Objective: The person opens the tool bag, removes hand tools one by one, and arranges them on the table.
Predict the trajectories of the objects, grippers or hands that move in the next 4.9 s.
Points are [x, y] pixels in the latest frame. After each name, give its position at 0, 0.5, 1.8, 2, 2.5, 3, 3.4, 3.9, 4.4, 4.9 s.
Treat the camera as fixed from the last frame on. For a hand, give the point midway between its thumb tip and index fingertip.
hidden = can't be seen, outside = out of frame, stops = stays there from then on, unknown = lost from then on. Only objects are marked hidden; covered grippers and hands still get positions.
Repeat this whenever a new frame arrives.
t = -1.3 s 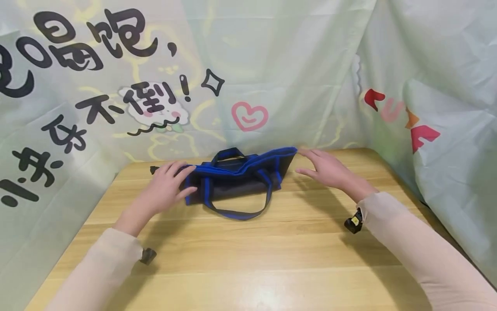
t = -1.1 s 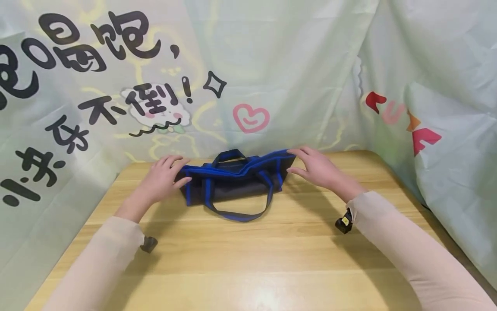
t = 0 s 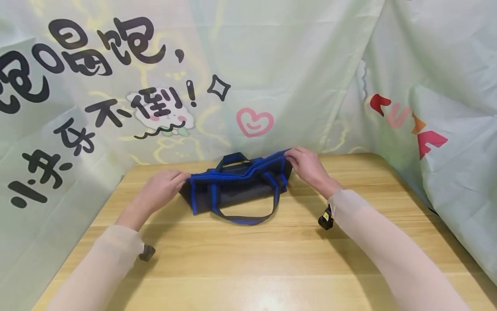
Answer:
black tool bag with blue trim: [238, 184] [240, 186] [254, 196] [253, 200] [254, 206] [252, 209] [252, 210] [248, 208] [240, 209] [237, 207]
left hand: [190, 181] [198, 195] [253, 229] [248, 209] [252, 172] [266, 161] [265, 163] [246, 160] [232, 154] [235, 153]
right hand: [290, 157] [288, 153] [268, 199] [277, 200] [281, 199] [279, 175] [274, 170] [255, 173] [242, 172] [245, 161]

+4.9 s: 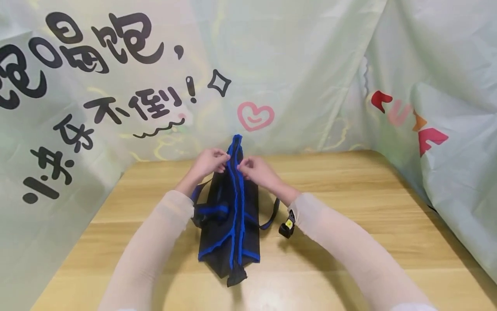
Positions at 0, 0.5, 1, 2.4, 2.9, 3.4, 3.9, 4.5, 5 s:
left hand: [233, 157] [233, 143] stops
right hand: [243, 167] [242, 141] [238, 141] [238, 147] [238, 146] [239, 141] stops

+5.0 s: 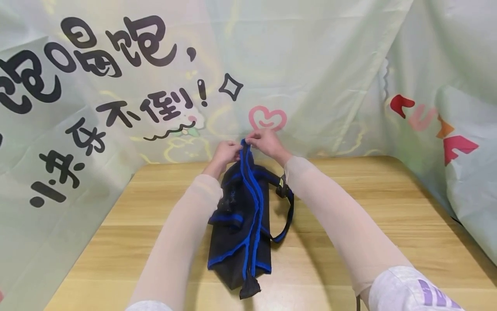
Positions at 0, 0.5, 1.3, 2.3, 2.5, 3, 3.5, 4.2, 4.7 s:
left hand: [247, 147] [246, 146] [242, 147] [245, 151] [249, 163] [252, 177] [248, 173] [243, 170] [244, 178]
right hand: [250, 140] [249, 145] [246, 165] [254, 180] [254, 179] [256, 180] [255, 185] [252, 211] [251, 236]

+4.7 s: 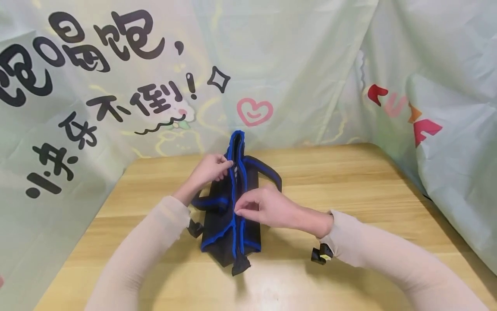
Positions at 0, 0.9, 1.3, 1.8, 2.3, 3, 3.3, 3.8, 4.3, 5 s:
left hand: [234, 166] [228, 167] [229, 171] [231, 173] [226, 174] [202, 171] [194, 176] [194, 179] [202, 177] [206, 180]
right hand: [240, 215] [235, 266] [236, 257] [251, 193] [256, 172] [270, 175] [279, 180] [279, 181] [272, 171] [238, 177]

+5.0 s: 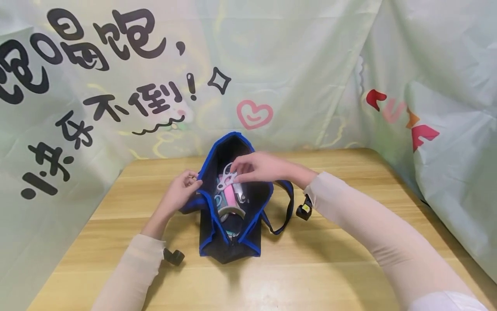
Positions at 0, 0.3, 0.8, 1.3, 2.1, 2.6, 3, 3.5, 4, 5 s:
white tape roll: [231, 218] [231, 218] [231, 218] [230, 217] [227, 197] [247, 174] [269, 162] [291, 160] [302, 167] [307, 176]
right hand: [237, 179] [231, 191] [231, 206] [231, 212] [230, 184] [253, 160] [280, 149] [305, 150] [316, 158] [322, 172]

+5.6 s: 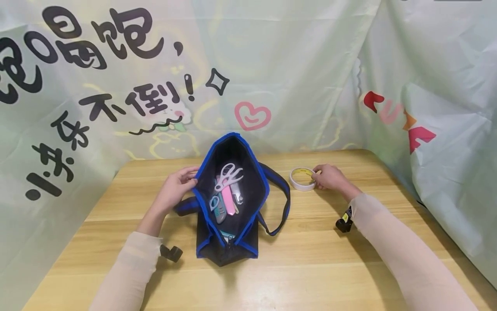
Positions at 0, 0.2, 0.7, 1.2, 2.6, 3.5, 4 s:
right hand: [317, 175] [317, 175] [319, 166] [293, 158] [225, 161] [222, 164] [231, 181]

